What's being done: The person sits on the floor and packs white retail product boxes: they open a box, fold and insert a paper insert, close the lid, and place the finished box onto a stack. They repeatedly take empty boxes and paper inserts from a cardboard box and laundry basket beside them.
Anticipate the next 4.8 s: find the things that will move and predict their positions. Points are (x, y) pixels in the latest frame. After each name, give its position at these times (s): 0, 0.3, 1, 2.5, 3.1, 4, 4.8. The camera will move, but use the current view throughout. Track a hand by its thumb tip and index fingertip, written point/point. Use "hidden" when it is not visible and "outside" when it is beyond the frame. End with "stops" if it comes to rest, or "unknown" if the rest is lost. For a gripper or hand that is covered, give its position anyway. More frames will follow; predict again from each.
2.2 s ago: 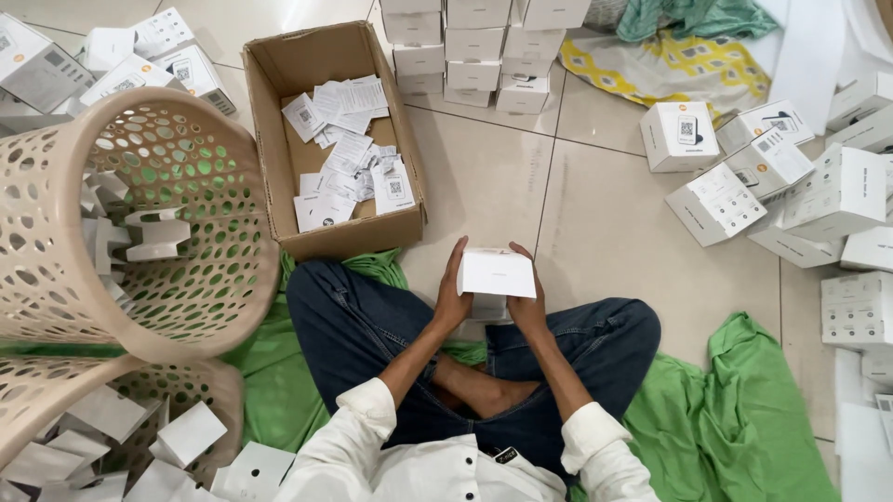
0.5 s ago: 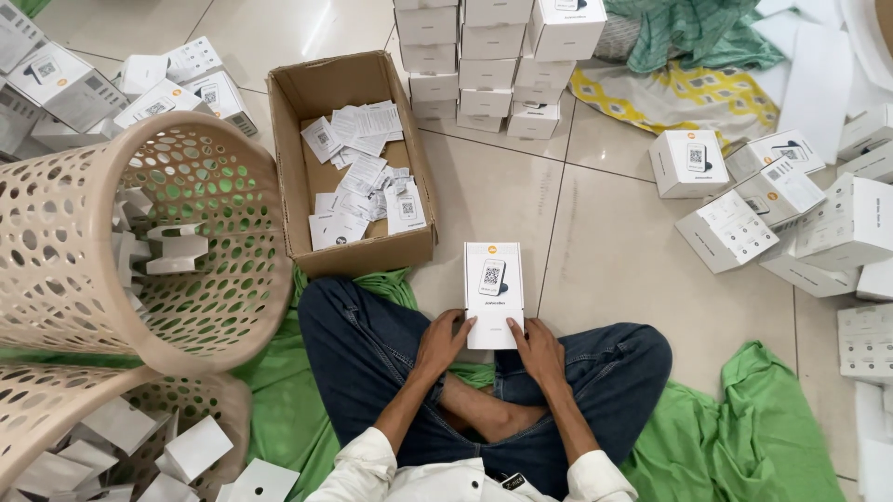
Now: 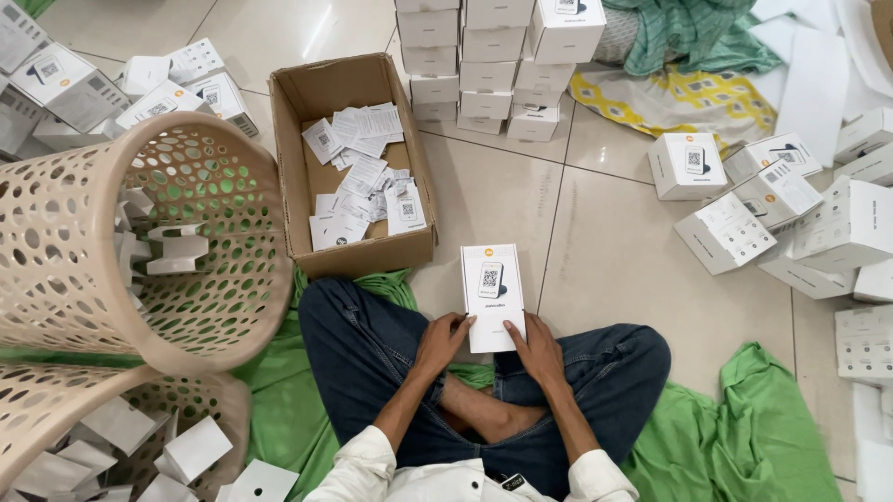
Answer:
white product box: (493, 293) (491, 290) (509, 292) outside outside hidden hidden
left hand: (472, 318)/(462, 322) (471, 317)/(452, 300) (492, 318)/(475, 258) (576, 47)/outside (512, 381)/(506, 351) outside (704, 399)/(734, 430)
right hand: (509, 323)/(518, 313) (505, 324)/(521, 302) (528, 297)/(543, 269) (634, 8)/outside (504, 345)/(501, 331) outside outside

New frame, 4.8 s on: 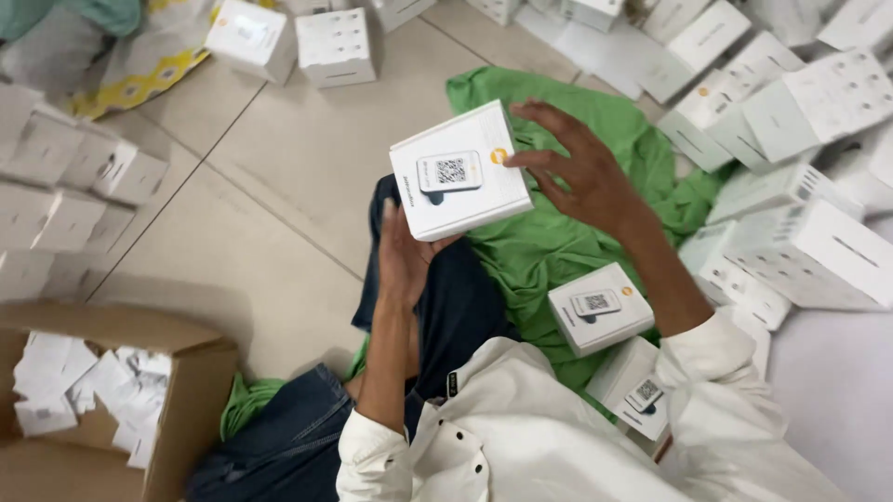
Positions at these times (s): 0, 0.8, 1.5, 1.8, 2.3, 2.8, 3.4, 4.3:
white product box: (459, 170) (359, 262) (297, 304) (307, 292) (286, 294) (290, 295) (296, 298) (287, 294)
left hand: (379, 210)/(430, 187) (355, 289)/(347, 280) (327, 319)/(331, 312) (337, 319)/(348, 315) (256, 325)/(274, 301) (270, 358)/(286, 369) (279, 320)/(276, 316) (298, 331)/(291, 328)
right hand: (530, 171)/(509, 162) (383, 259)/(380, 219) (316, 290)/(305, 264) (314, 275)/(309, 256) (331, 270)/(321, 258) (328, 266)/(316, 252) (310, 282)/(300, 264) (310, 291)/(311, 272)

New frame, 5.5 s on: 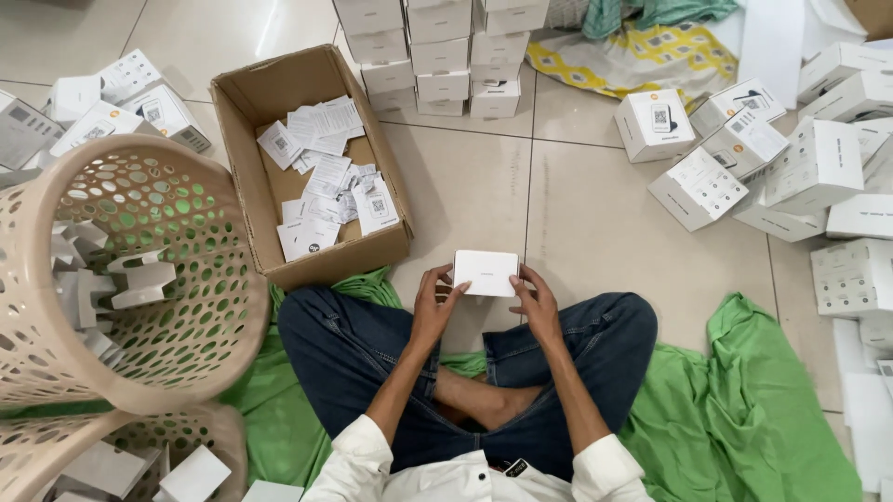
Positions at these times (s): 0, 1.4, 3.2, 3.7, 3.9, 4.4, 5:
white product box: (486, 273) outside hidden hidden hidden hidden hidden
white product box: hidden hidden hidden outside outside (756, 481) (521, 307)
left hand: (464, 282)/(451, 267) (495, 89)/(480, 42) outside outside (780, 478)/(772, 500) (686, 458)/(723, 392) (486, 335)/(482, 312)
right hand: (519, 274)/(520, 262) (526, 66)/(540, 44) unknown

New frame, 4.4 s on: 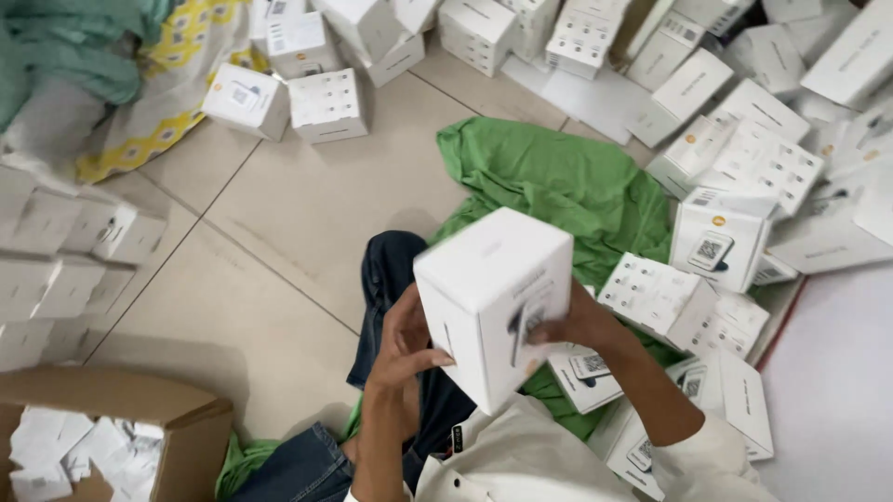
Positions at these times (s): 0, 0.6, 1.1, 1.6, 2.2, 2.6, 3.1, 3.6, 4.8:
white product box: (494, 304) (327, 364) (300, 351) (293, 336) (302, 328) (309, 326) (308, 332) (300, 328) (300, 328)
left hand: (443, 356)/(436, 270) (321, 410)/(315, 386) (312, 382)/(320, 370) (248, 395)/(235, 390) (279, 364)/(250, 368) (269, 381)/(277, 362) (318, 386)/(290, 377) (117, 486)/(104, 482) (98, 483)/(75, 482)
right hand: (517, 315)/(522, 256) (322, 374)/(310, 322) (308, 378)/(298, 330) (315, 361)/(313, 336) (316, 351)/(327, 335) (285, 373)/(282, 338) (292, 362)/(254, 341) (150, 454)/(129, 458) (66, 454)/(68, 445)

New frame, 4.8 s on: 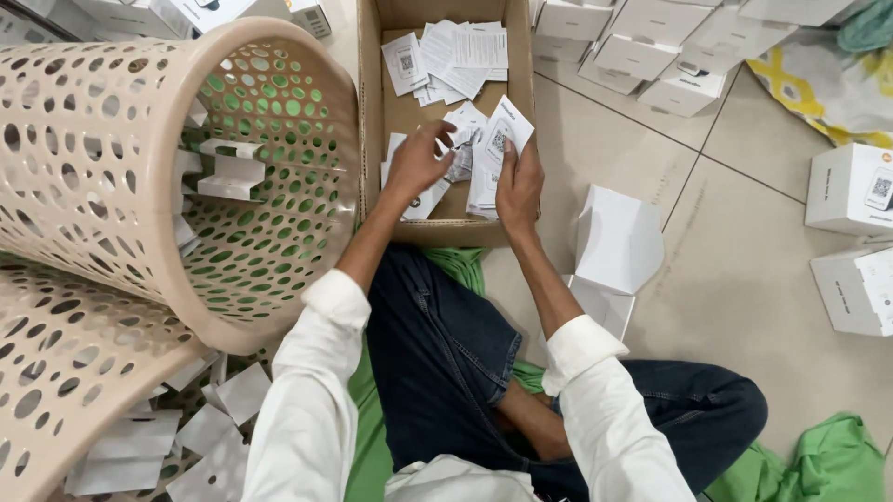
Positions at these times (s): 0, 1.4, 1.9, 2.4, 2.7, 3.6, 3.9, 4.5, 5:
white product box: (604, 286) (604, 286) (604, 286) (604, 286) (589, 310) (579, 322) (574, 304) stops
printed paper leaflet: (505, 134) (504, 139) (499, 146) (530, 280) (595, 325) (567, 317) stops
small plastic packet: hidden (463, 135) (453, 108) (523, 277) (589, 319) hidden hidden hidden hidden
left hand: (453, 158)/(451, 134) (458, 147)/(465, 129) (447, 112)/(450, 100) (508, 279)/(506, 267) (584, 319)/(585, 306) (515, 332)/(506, 288) (365, 327)/(348, 288) (231, 215)/(214, 188) (195, 173)/(173, 156)
right hand: (506, 145)/(506, 136) (520, 144)/(525, 127) (524, 146)/(521, 128) (558, 279)/(563, 254) (630, 354)/(648, 330) (597, 353)/(606, 332) (438, 323)/(428, 302) (212, 222)/(191, 197) (258, 210)/(244, 190)

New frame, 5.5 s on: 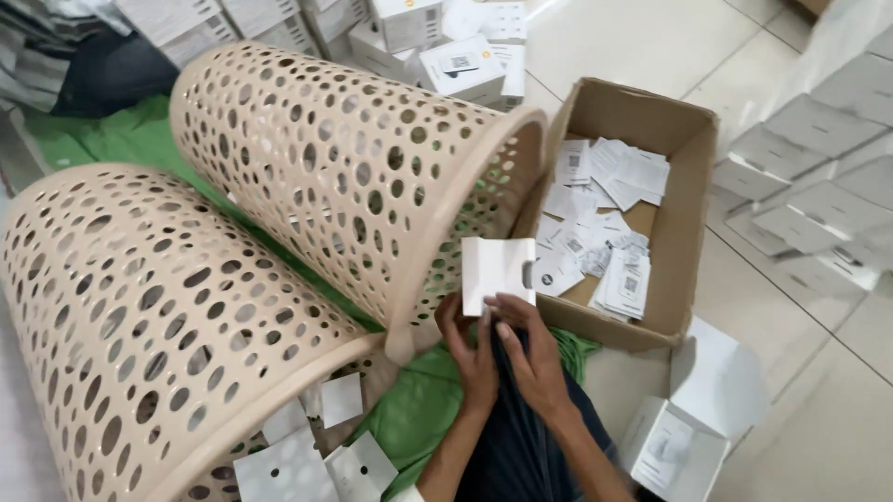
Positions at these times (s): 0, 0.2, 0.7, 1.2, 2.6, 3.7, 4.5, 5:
folded white cardboard tray insert: (498, 276) (599, 401) outside (691, 470) (671, 451) stops
white cardboard insert with hole: hidden hidden hidden hidden (309, 429) (508, 457) outside outside
left hand: (486, 314)/(466, 293) (573, 395)/(564, 372) outside/(708, 489) (711, 475)/(718, 454) (313, 452)/(279, 435) (499, 469)/(494, 426) outside outside/(655, 501)
right hand: (503, 329)/(499, 301) (660, 444)/(661, 425) outside (752, 501)/(770, 492) (368, 462)/(342, 427) outside/(521, 477) outside outside

